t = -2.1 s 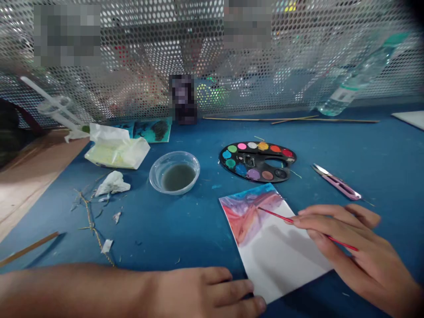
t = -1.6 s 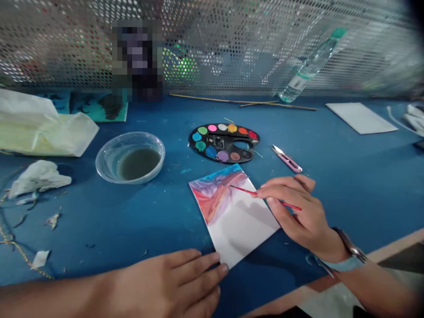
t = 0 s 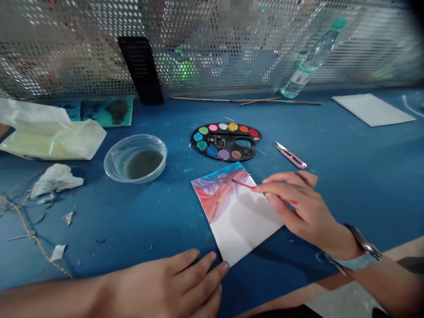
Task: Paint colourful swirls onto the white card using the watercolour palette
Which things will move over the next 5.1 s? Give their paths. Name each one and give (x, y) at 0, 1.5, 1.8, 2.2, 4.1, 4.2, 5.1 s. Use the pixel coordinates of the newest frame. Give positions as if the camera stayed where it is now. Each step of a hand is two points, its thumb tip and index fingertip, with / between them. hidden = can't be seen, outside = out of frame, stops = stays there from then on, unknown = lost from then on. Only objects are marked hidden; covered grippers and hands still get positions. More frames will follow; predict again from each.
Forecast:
thin red paintbrush: (265, 193) (274, 186) (274, 158) (248, 141) (263, 176) (275, 167) (249, 151)
left hand: outside/(222, 295) (203, 317)/(223, 294) (202, 316)/(222, 293) (201, 310)/(222, 291) unknown
right hand: (268, 202)/(253, 201) (272, 190)/(257, 189) (274, 159)/(262, 160) (246, 139)/(242, 148) (265, 176)/(254, 182) (276, 165)/(266, 174) (247, 148)/(241, 157)

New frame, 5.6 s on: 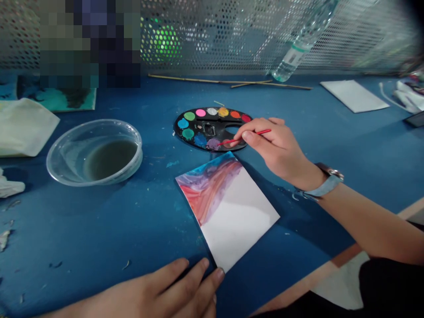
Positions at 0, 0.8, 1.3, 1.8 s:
thin red paintbrush: (244, 139) (248, 136) (249, 142) (229, 178)
right hand: (241, 134)/(232, 142) (247, 129)/(239, 141) (250, 136)/(238, 146) (230, 172)/(222, 183)

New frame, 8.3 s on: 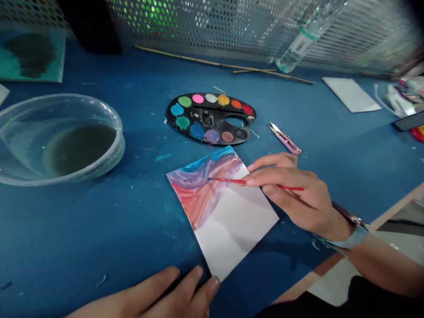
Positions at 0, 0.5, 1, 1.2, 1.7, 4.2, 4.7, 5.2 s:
thin red paintbrush: (256, 184) (253, 180) (269, 217) (260, 226) (272, 225) (279, 118) (254, 259) (264, 240)
right hand: (262, 182)/(246, 183) (264, 180)/(249, 180) (273, 225)/(255, 218) (269, 237)/(248, 234) (281, 235)/(259, 228) (296, 102)/(277, 119) (257, 269)/(235, 263) (262, 247)/(239, 243)

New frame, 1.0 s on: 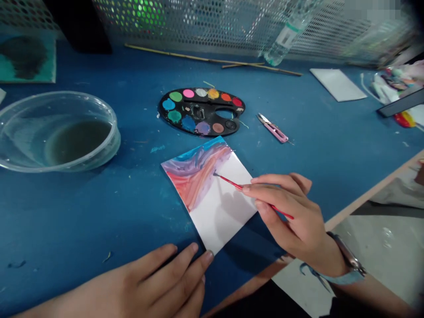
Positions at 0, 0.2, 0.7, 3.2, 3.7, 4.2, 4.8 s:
thin red paintbrush: (254, 195) (247, 204) (257, 201) (260, 106) (237, 226) (248, 212) (236, 231)
right hand: (258, 201)/(242, 197) (255, 213)/(236, 211) (265, 210)/(245, 205) (272, 90)/(259, 108) (239, 233)/(222, 232) (246, 218)/(226, 217) (241, 227)/(221, 227)

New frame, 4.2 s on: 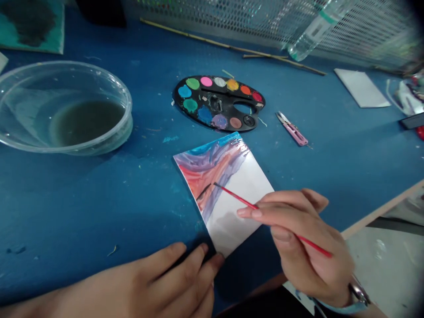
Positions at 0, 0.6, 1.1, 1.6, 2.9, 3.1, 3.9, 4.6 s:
thin red paintbrush: (272, 218) (255, 237) (279, 220) (275, 215) (58, 97) (44, 90) (266, 190) (293, 142)
left hand: outside/(210, 289) outside/(208, 291) outside/(205, 288) (177, 317)/(204, 287) outside/(208, 288) outside/(207, 289) outside/(213, 290) outside/(207, 291)
right hand: (268, 225)/(246, 221) (261, 233)/(240, 231) (275, 232)/(255, 227) (278, 226)/(258, 214) (7, 75)/(39, 114) (1, 70)/(36, 112) (271, 197)/(256, 194) (295, 149)/(273, 145)

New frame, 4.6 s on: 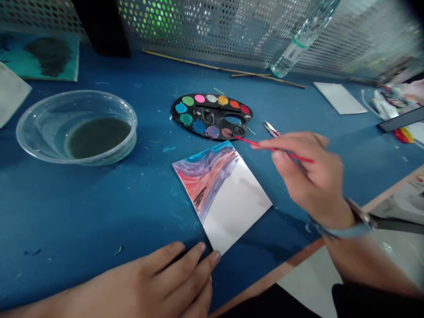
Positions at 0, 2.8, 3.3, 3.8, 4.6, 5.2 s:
thin red paintbrush: (272, 148) (267, 197) (318, 179) (293, 167) (256, 148) (259, 178)
left hand: outside/(206, 291) (181, 306)/(202, 284) outside/(210, 284) (173, 198)/(185, 175) (169, 187)/(173, 162) (170, 186)/(173, 162)
right hand: (274, 154)/(256, 151) (271, 197)/(257, 197) (306, 176)/(296, 172) unknown

